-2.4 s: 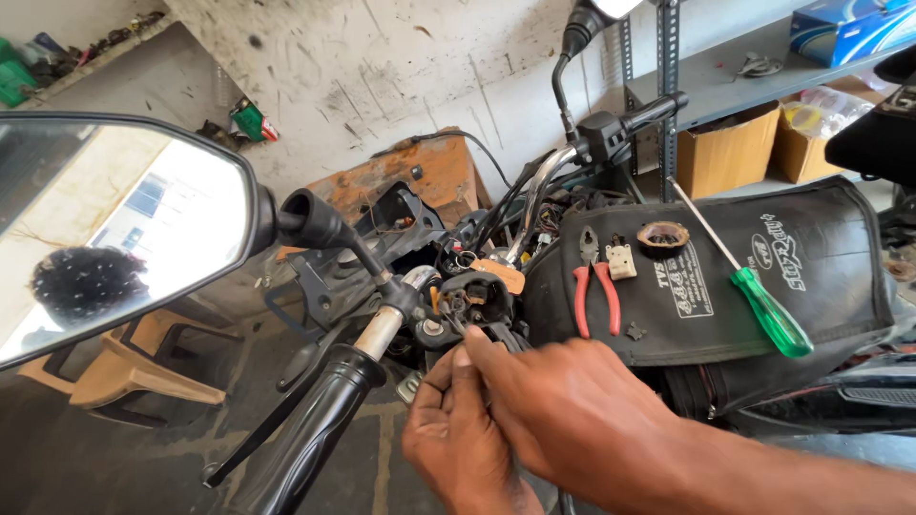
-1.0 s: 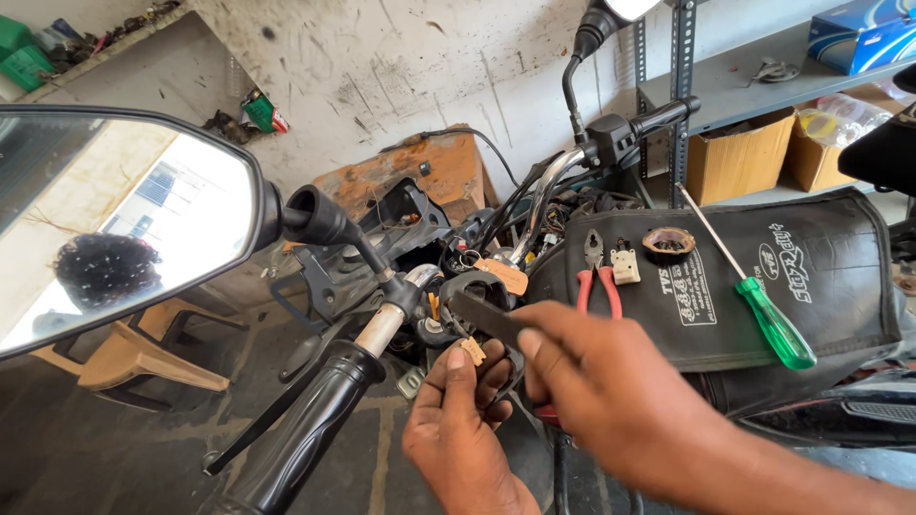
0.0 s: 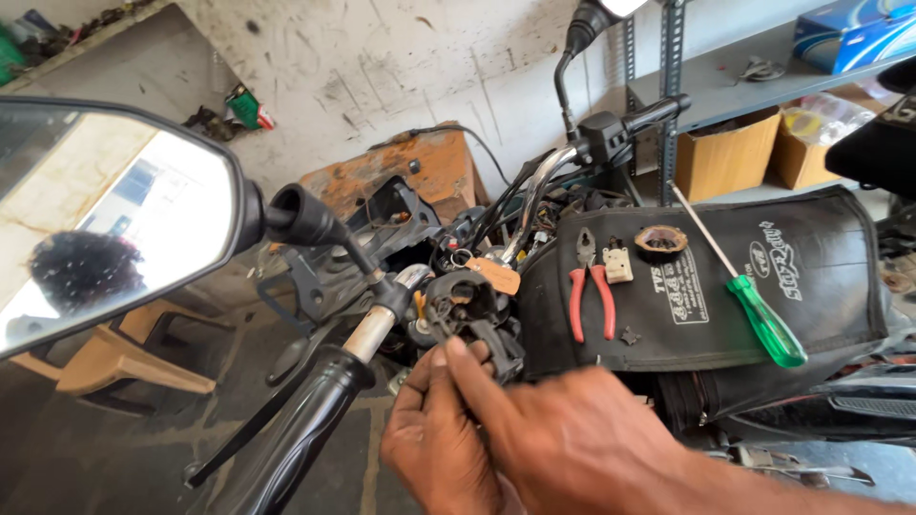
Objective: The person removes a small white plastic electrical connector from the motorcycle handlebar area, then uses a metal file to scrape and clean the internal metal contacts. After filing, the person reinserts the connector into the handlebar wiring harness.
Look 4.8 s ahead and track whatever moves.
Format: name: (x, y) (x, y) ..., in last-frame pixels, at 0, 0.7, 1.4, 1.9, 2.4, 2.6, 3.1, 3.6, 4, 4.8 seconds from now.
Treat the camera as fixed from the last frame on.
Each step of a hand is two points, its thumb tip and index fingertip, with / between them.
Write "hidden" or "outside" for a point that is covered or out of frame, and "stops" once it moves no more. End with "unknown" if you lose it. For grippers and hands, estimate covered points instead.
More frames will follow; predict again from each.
flat metal file: (449, 342) (453, 340) (494, 432) (497, 432) (466, 342) (507, 357) (490, 378) (478, 383) (479, 355) (467, 317)
left hand: (447, 349)/(456, 348) (447, 361)/(459, 359) (452, 369)/(463, 364) (457, 366)/(469, 363) (458, 358)/(474, 352) (456, 357)/(476, 358) (471, 347)/(479, 349) (465, 346)/(473, 346) stops
right hand: (524, 446)/(478, 349) (528, 444)/(472, 352) (535, 458)/(472, 370) (545, 456)/(484, 362) (524, 404)/(498, 322) (545, 418)/(523, 329) (555, 441)/(512, 345) (547, 439)/(492, 346) (549, 444)/(492, 357) (542, 423)/(490, 335)

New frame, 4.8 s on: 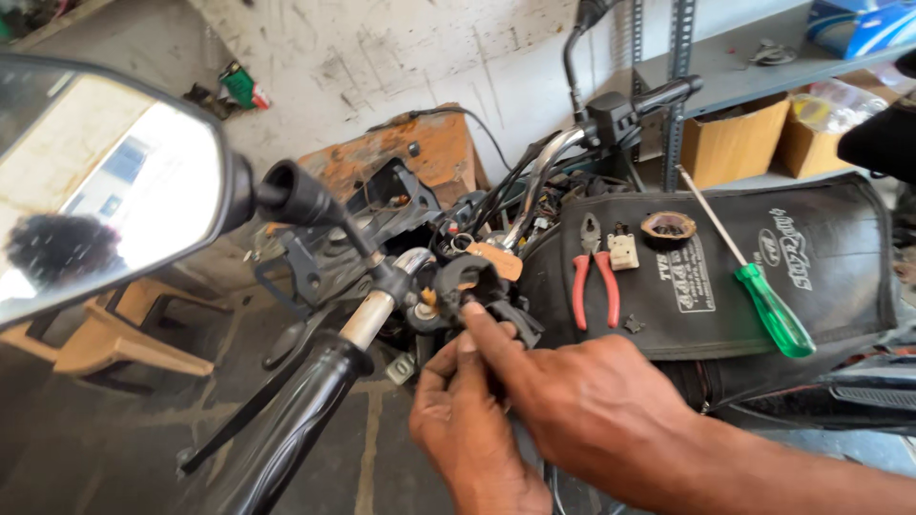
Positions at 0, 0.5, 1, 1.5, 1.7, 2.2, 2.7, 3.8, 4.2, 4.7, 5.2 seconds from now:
flat metal file: (469, 308) (479, 315) (467, 346) (501, 339) (765, 212) (741, 219) hidden hidden hidden hidden hidden
white plastic connector block: (623, 252) (623, 252) (623, 252) (623, 252) (623, 252) (623, 252) (623, 252) (611, 260) (560, 304) outside outside
black switch housing with wired contact plate: (479, 293) (488, 295) (480, 316) (484, 322) (508, 361) (510, 414) (501, 431) outside stops
left hand: (463, 338)/(473, 341) (469, 345)/(476, 347) (456, 356)/(466, 357) (464, 357)/(477, 366) (467, 376)/(480, 382) (464, 430)/(472, 440) (469, 452)/(465, 453) outside outside outside outside
right hand: (543, 418)/(493, 326) (546, 419)/(491, 327) (532, 430)/(481, 339) (548, 384)/(520, 315) (768, 240)/(769, 230) (770, 229)/(771, 218) (696, 259)/(705, 201) (635, 276)/(605, 201) (604, 313)/(553, 220) outside outside

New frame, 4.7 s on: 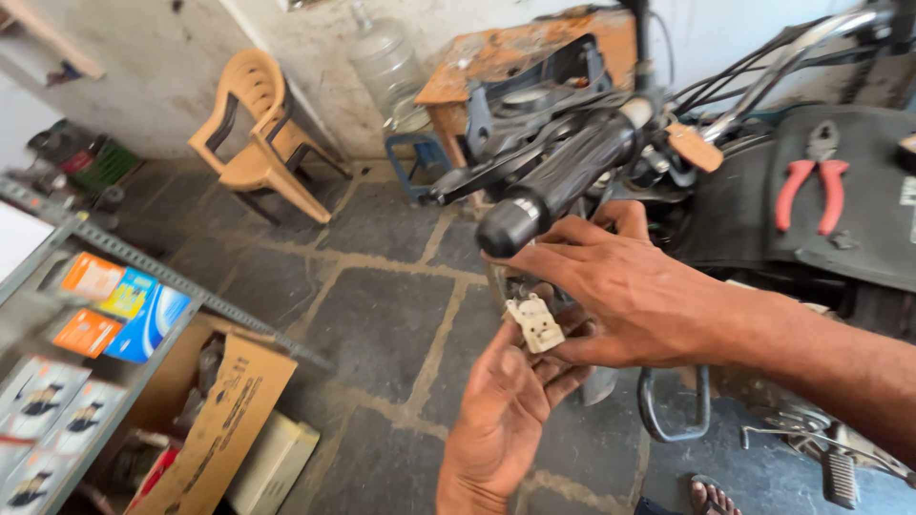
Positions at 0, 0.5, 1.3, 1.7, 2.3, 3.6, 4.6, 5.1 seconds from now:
white plastic connector block: (535, 323) (415, 334) (337, 327) (381, 342) (434, 326) (499, 292) (487, 293) (486, 292)
black switch housing with wired contact plate: (615, 321) (615, 321) (615, 321) (566, 285) (593, 291) (534, 281) (524, 288) (525, 295)
left hand: (520, 349)/(545, 294) (422, 358)/(437, 297) (356, 358)/(350, 286) (402, 368)/(397, 307) (455, 354)/(453, 300) (521, 310)/(506, 281) (509, 311)/(497, 285) (504, 306)/(499, 283)
right hand: (555, 356)/(494, 248) (449, 365)/(355, 262) (462, 291)/(438, 223) (599, 343)/(590, 326) (611, 339)/(607, 333) (528, 275)/(517, 260) (510, 280)/(500, 273) (508, 287)/(497, 278)

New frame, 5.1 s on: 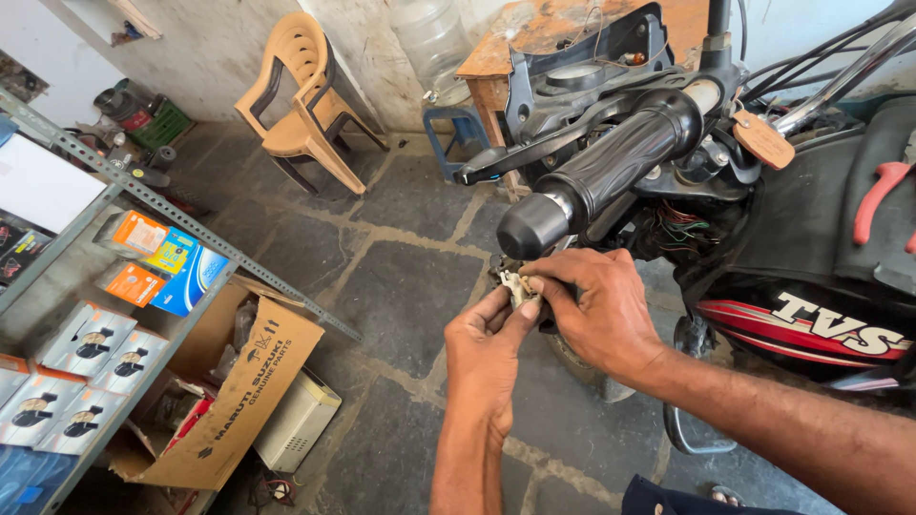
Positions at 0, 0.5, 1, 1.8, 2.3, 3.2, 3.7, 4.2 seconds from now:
white plastic connector block: (517, 289) (518, 293) (515, 292) (529, 299) (535, 302) (534, 296) stops
black switch housing with wired contact plate: (558, 293) (563, 305) (558, 306) (568, 309) (571, 309) (570, 307) (572, 304) (573, 297)
left hand: (535, 302)/(530, 278) (519, 306)/(521, 285) (512, 303)/(516, 284) (529, 313)/(523, 296) (534, 309)/(537, 297) (531, 301)/(521, 301) (530, 301)/(528, 294) (530, 298)/(532, 293)
right hand: (540, 283)/(528, 273) (534, 322)/(523, 282) (533, 320)/(521, 282) (548, 328)/(538, 291) (551, 326)/(539, 289) (548, 325)/(546, 291) (549, 320)/(543, 293) (548, 316)/(544, 291)

